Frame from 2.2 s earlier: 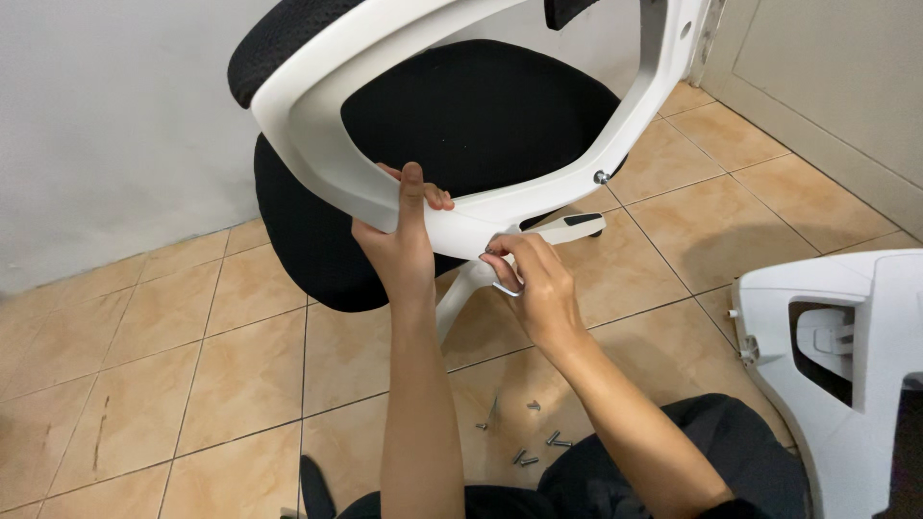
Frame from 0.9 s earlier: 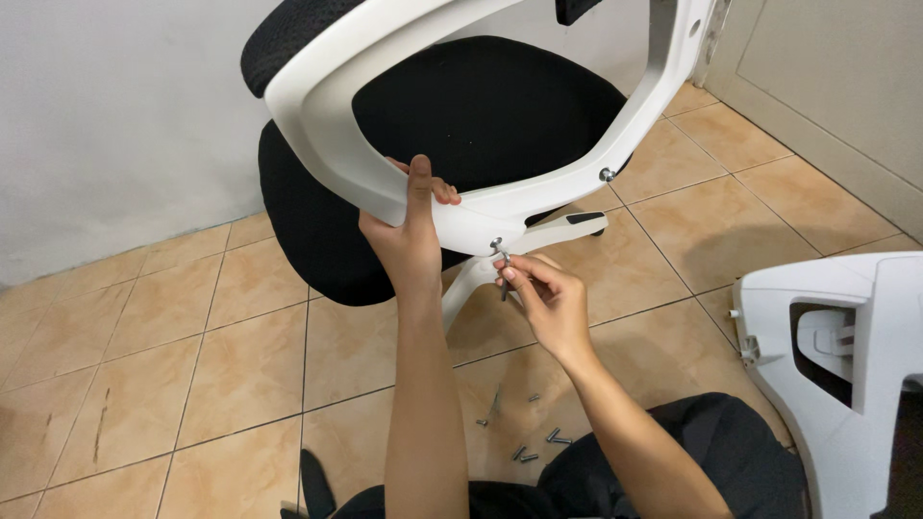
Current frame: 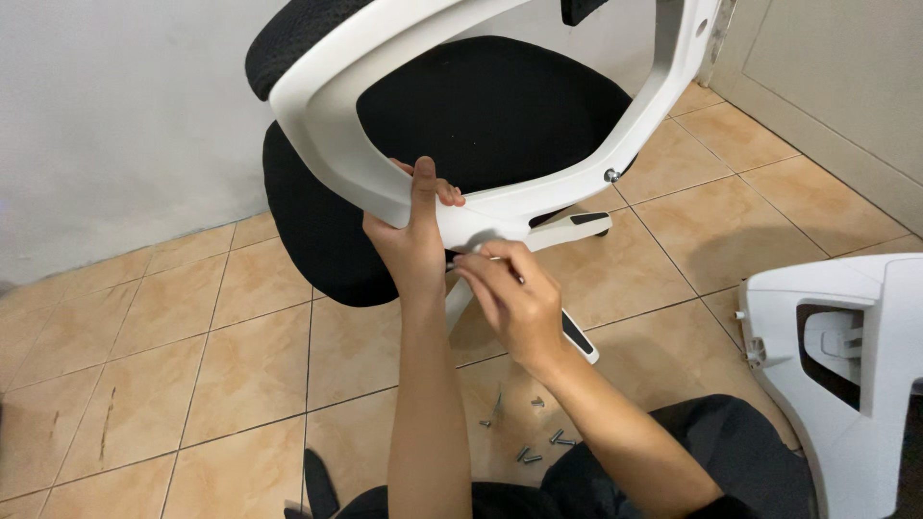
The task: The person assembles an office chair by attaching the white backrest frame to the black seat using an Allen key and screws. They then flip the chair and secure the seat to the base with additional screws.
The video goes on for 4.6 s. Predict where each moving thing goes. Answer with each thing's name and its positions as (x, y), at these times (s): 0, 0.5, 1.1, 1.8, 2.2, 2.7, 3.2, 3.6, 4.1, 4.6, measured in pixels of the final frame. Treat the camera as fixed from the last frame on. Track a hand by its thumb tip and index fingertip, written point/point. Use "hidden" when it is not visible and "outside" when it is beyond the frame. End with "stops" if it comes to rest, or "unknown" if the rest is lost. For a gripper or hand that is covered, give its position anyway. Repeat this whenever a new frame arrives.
silver Allen key: (473, 259) (514, 265) (531, 266) (515, 259) (517, 268) (519, 264) (548, 269) (516, 280) (516, 284) (534, 308)
silver screw: (500, 245) (499, 244) (499, 241) (496, 244) (498, 246) (502, 246) (509, 255) (508, 254) (507, 259) (512, 261)
left hand: (427, 159)/(420, 175) (427, 161)/(420, 174) (425, 158)/(419, 174) (425, 161)/(417, 173) (424, 163)/(414, 174) (429, 163)/(421, 180) (438, 175)/(439, 208) (439, 177)/(432, 199) (438, 182)/(429, 198) (440, 179)/(437, 200)
right hand: (464, 269)/(466, 256) (510, 280)/(515, 268) (529, 268)/(526, 290) (498, 252)/(506, 238) (498, 253)/(508, 239) (505, 255)/(511, 242) (521, 260)/(533, 248) (535, 241)/(514, 258) (531, 241)/(519, 269) (545, 244)/(505, 284)

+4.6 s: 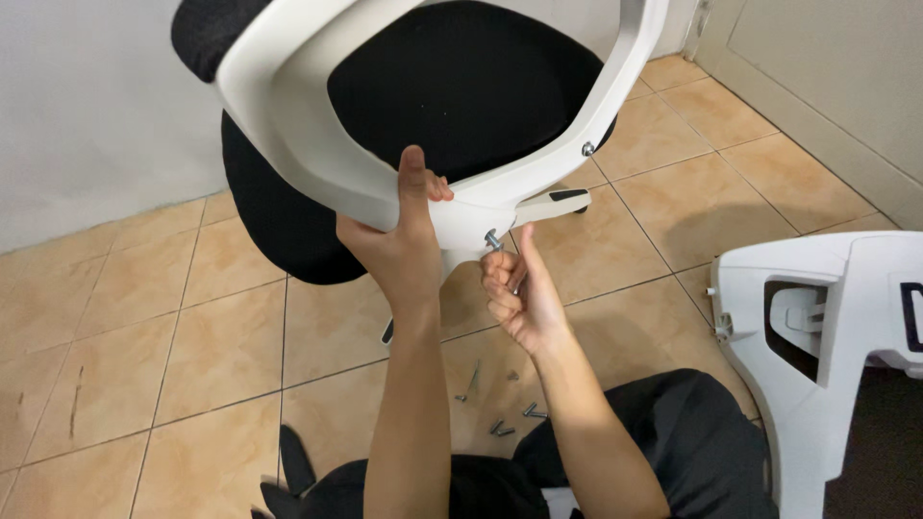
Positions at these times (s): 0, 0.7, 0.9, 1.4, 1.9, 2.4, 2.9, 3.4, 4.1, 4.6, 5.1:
white armrest frame with black pad: (483, 192) (467, 196) (468, 193) (401, 212) (392, 239) (394, 235) (398, 232) (401, 235) (407, 203) (403, 288) (292, 504)
silver Allen key: (515, 288) (521, 372) (522, 391) (563, 252) (522, 235) (522, 223) (526, 204) (524, 230) (528, 374) (535, 390) (523, 357)
silver screw: (493, 239) (500, 319) (502, 343) (507, 405) (507, 405) (507, 405) (507, 405) (507, 405) hidden hidden hidden
silver screw: (587, 148) (587, 148) (587, 148) (587, 148) (587, 148) (510, 190) (512, 187) (518, 192) (524, 396) hidden hidden
left hand: (416, 150)/(413, 174) (420, 159)/(406, 163) (414, 157)/(405, 162) (256, 157)/(261, 174) (270, 206)/(269, 211) (279, 217)/(279, 224) (277, 213)/(278, 226) (279, 214)/(279, 227) (268, 188)/(274, 198) (267, 321)/(261, 320) outside
right hand: (527, 222)/(486, 264) (513, 383)/(522, 375) (517, 406)/(525, 399) (567, 271)/(564, 263) (523, 233)/(518, 226) (522, 224)/(517, 218) (529, 211)/(528, 205) (507, 201)/(524, 185) (527, 388)/(530, 379) (520, 391)/(522, 389) (507, 358)/(504, 364)

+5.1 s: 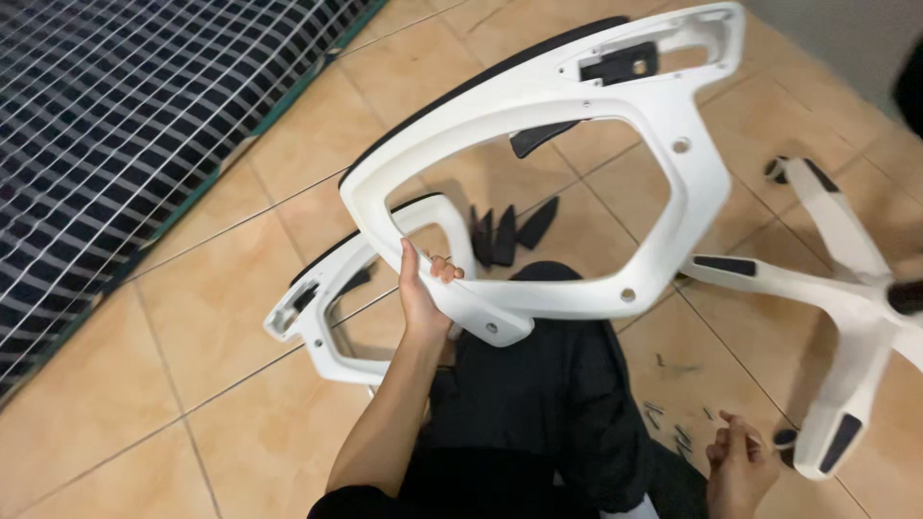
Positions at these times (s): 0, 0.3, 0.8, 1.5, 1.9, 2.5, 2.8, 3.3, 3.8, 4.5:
white armrest frame with black pad: (534, 297) (434, 312) (406, 336) (468, 221) stops
silver Allen key: (750, 440) (618, 313) (480, 274) (506, 305) (720, 368) hidden hidden hidden hidden hidden
black chair seat with white wheeled base: (887, 296) (887, 296) (887, 296) (887, 296) (887, 296) (862, 139) (782, 162) (758, 171) (896, 51) (755, 279)
left hand: (399, 244)/(423, 259) (329, 305)/(347, 314) (309, 318)/(319, 326) (400, 283)/(376, 299) (824, 329)/(830, 318) (882, 236)/(885, 230) (825, 180)/(824, 175) (795, 136)/(789, 135) outside (801, 278)/(794, 263)
right hand: (736, 420)/(724, 417) (593, 303)/(583, 300) (459, 276)/(468, 276) (502, 307)/(507, 307) (766, 348)/(745, 344) (765, 309)/(755, 308) (752, 290)/(739, 287) (756, 271)/(741, 270) outside outside

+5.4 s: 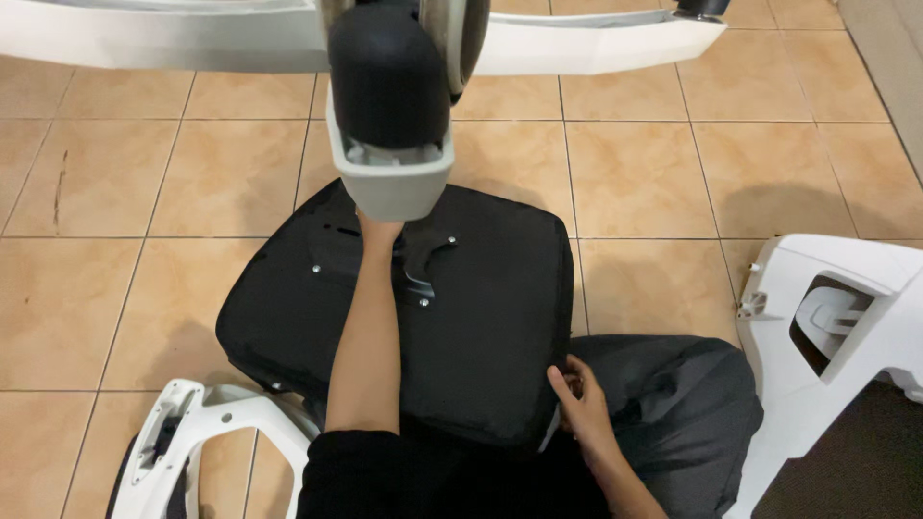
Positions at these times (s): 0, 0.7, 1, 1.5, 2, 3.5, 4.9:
black chair seat with white wheeled base: (411, 303) (394, 274) (424, 232) (464, 203) (469, 190) (480, 226) (484, 204)
left hand: (409, 176)/(392, 169) (380, 165)/(373, 184) (392, 142)/(389, 157) (397, 154)/(398, 164) (407, 150)/(399, 157) (413, 303)/(381, 279) (431, 262)/(379, 210)
right hand: (553, 359)/(557, 360) (542, 371)/(534, 375) (570, 279)/(557, 287) (573, 234)/(569, 239) (495, 328)/(483, 316) (537, 312)/(549, 309) (520, 259)/(520, 252)

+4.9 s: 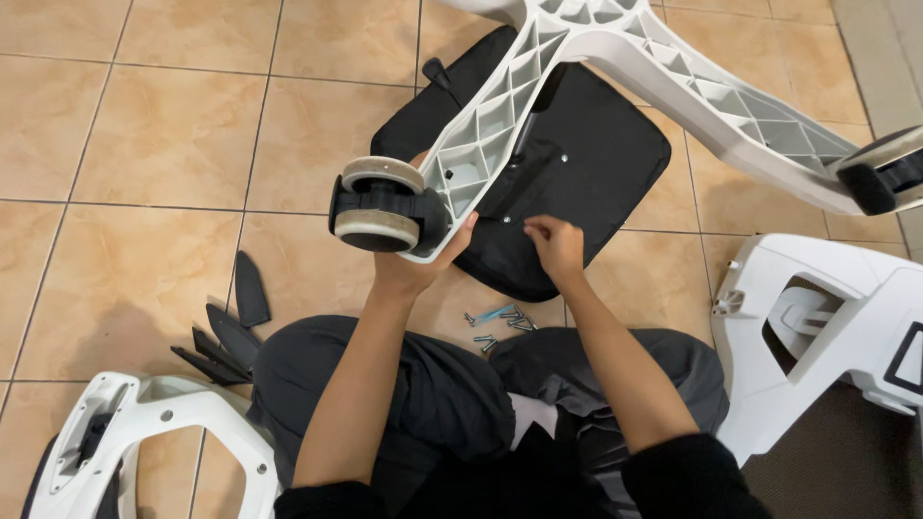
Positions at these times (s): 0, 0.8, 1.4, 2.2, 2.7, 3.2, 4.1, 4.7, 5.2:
silver Allen key: (531, 231) (506, 217) hidden hidden (497, 208) (503, 207) (491, 217) (517, 244) (505, 207)
left hand: (477, 223)/(428, 161) (496, 296)/(484, 259) (521, 224)/(515, 220) (510, 206)/(511, 200) (488, 223)/(517, 195) (493, 221)/(521, 196) (498, 241)/(479, 221) (512, 243)/(507, 240) (524, 179)/(533, 173)
right hand: (528, 227)/(529, 220) (504, 221)/(508, 213) (517, 299)/(548, 255) (517, 269)/(536, 224) (524, 274)/(538, 223) (526, 271)/(541, 221) stops

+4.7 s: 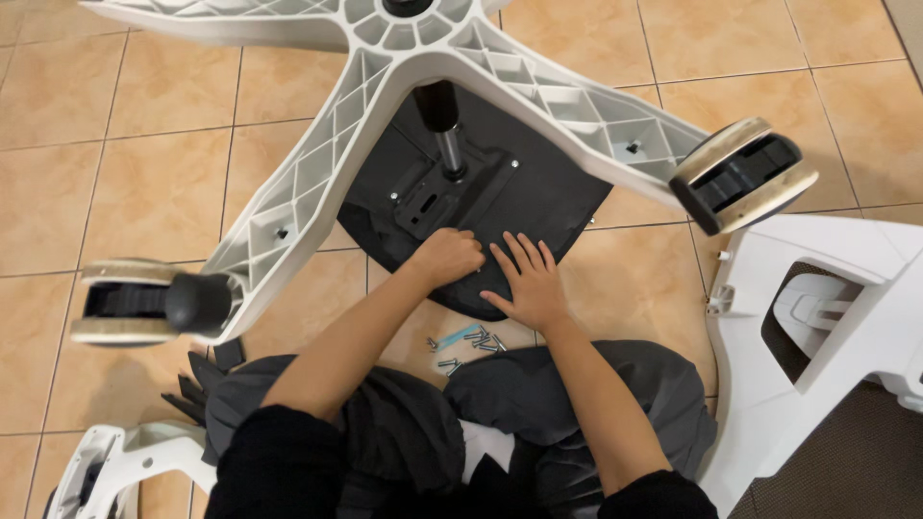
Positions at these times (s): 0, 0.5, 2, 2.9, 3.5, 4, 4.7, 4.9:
silver Allen key: (477, 265) (462, 229) hidden (466, 240) (453, 212) (458, 218) (464, 247) (469, 239)
left hand: (472, 265)/(466, 263) (478, 197)/(487, 190) (492, 214)/(500, 207) (477, 256)/(467, 263) (448, 186)/(449, 179) (442, 212)/(459, 193) (462, 277)/(471, 259) (482, 263)/(483, 259)

